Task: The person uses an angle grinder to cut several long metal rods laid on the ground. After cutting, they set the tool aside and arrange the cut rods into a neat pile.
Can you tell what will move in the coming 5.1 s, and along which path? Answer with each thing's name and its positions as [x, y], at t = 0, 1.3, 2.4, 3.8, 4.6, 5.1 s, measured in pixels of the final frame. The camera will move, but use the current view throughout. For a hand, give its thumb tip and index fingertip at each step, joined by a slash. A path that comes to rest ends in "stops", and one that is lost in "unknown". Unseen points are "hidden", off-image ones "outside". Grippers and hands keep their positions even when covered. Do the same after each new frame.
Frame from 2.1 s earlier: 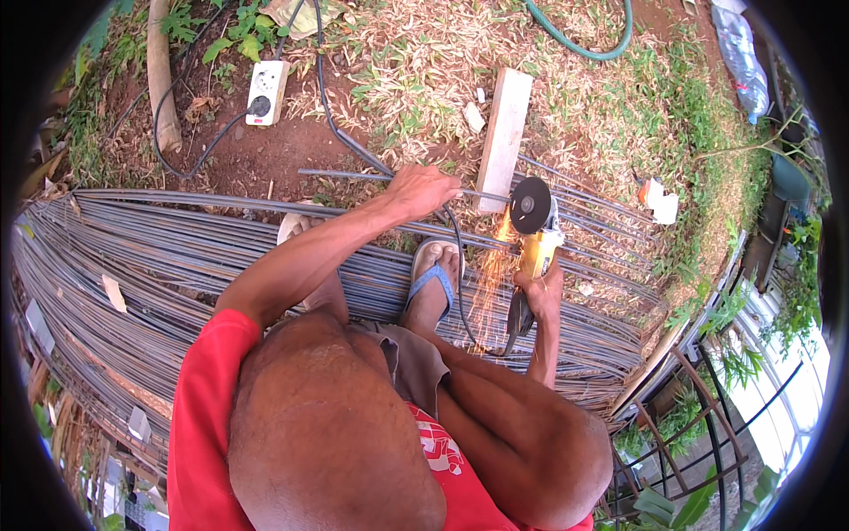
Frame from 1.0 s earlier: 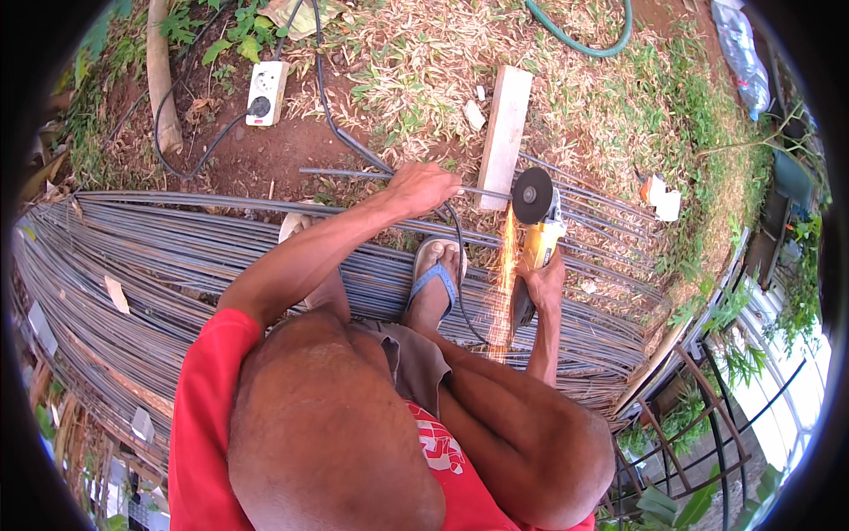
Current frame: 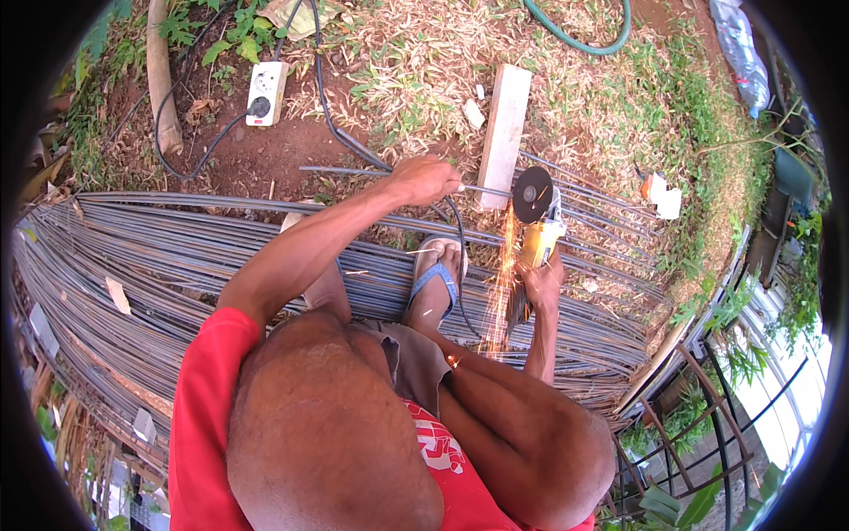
yellow and grey angle grinder: [537, 246] [588, 237] [607, 175] [420, 17] [450, 48] [445, 40]
left hand: [458, 186]/[440, 191] [491, 201]/[489, 190] [500, 235]/[510, 208] [322, 88]/[322, 60] [372, 48]/[382, 17] outside/[236, 13]
right hand: [518, 265]/[538, 245] [569, 245]/[571, 231] [597, 165]/[587, 158] [398, 25]/[428, 17] [427, 41]/[451, 51] [422, 40]/[445, 42]

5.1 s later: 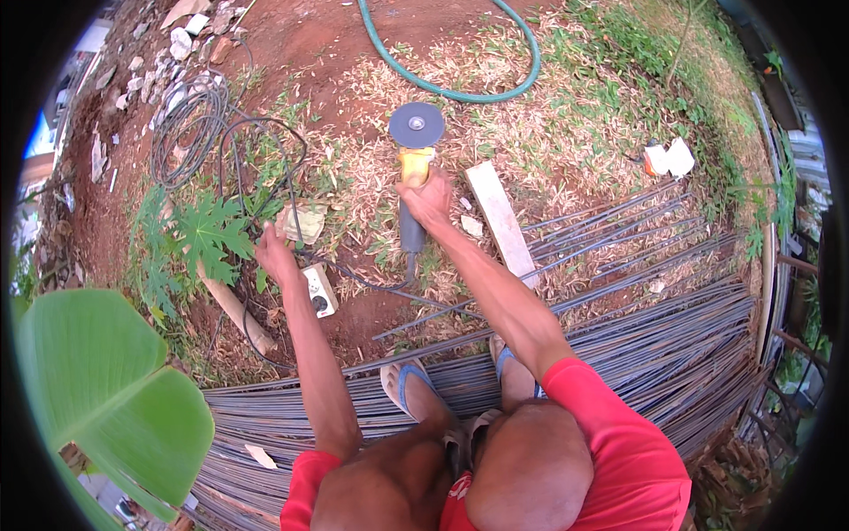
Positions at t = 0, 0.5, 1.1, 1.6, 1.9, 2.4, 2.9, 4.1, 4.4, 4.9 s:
steel rod offcut: [458, 307] [458, 307] [458, 307] [450, 296] [438, 291] [394, 248] [424, 307] [432, 303] [423, 303] [472, 251]
cut steel rod: [610, 239] [610, 239] [610, 239] [629, 234] [626, 233] [673, 232] [636, 236] [622, 235] [622, 235] hidden
left hand: [267, 221]/[256, 235] [310, 256]/[279, 252] [468, 303]/[465, 290] [463, 299]/[450, 298] [451, 292]/[434, 294] [394, 258]/[386, 263] [428, 312]/[420, 306] [432, 309]/[434, 297] [424, 307]/[424, 299] [454, 281]/[456, 273]
right hand: [399, 189]/[418, 175] [384, 193]/[413, 168] [585, 251]/[585, 228] [585, 256]/[593, 241] [585, 247]/[598, 235] [610, 216]/[628, 220] [606, 250]/[609, 235] [557, 292]/[558, 273] [549, 297]/[551, 278] [471, 276]/[467, 259]

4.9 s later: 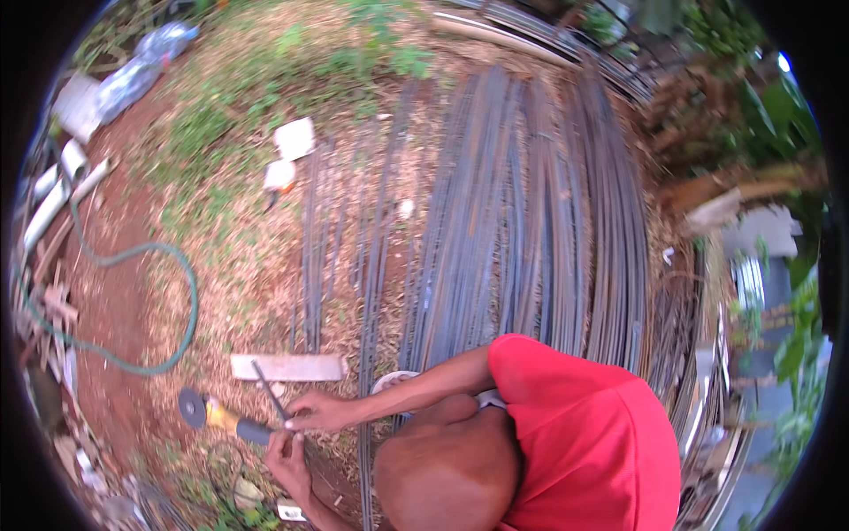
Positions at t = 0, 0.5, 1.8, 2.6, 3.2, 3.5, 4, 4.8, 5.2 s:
steel rod offcut: [281, 414] [327, 313] [694, 280] hidden hidden hidden hidden hidden hidden
pair of thin rusty steel rods: hidden hidden hidden hidden [298, 263] [298, 263] [311, 251] [298, 236] [298, 236]
left hand: [299, 438]/[294, 433] [234, 388]/[220, 374] [256, 320]/[246, 308] [193, 361]/[193, 347] [358, 446]/[353, 440] [353, 451]/[349, 446] [351, 470]/[348, 464] stops
right hand: [293, 430]/[286, 421] [332, 295]/[325, 296] [707, 288]/[692, 293] [472, 316]/[471, 315] [358, 301]/[353, 294] [323, 275]/[313, 269] [323, 274]/[305, 269] [321, 257]/[303, 254] [336, 255]/[323, 258]

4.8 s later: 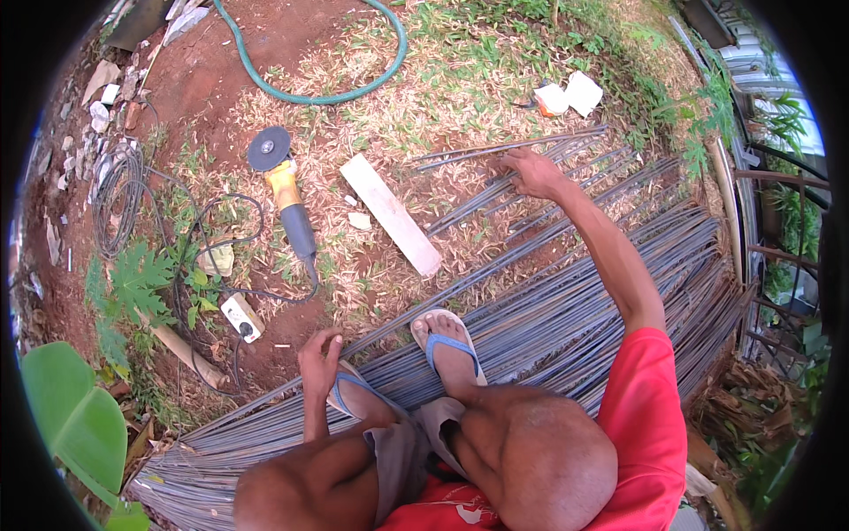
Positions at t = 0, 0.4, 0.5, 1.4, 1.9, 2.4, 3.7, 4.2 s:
short grey steel rod: [511, 179] [513, 185] [516, 185] [508, 157] stops
short grey steel rod: hidden [517, 190] [517, 190] [517, 181] [515, 163] stops
right hand: [511, 178]/[499, 159] [522, 190]/[509, 179] [522, 187]/[513, 179] [532, 180]/[518, 164] [546, 202]/[527, 187] [528, 203]/[513, 200] [491, 263]/[500, 248] [487, 262]/[494, 250]

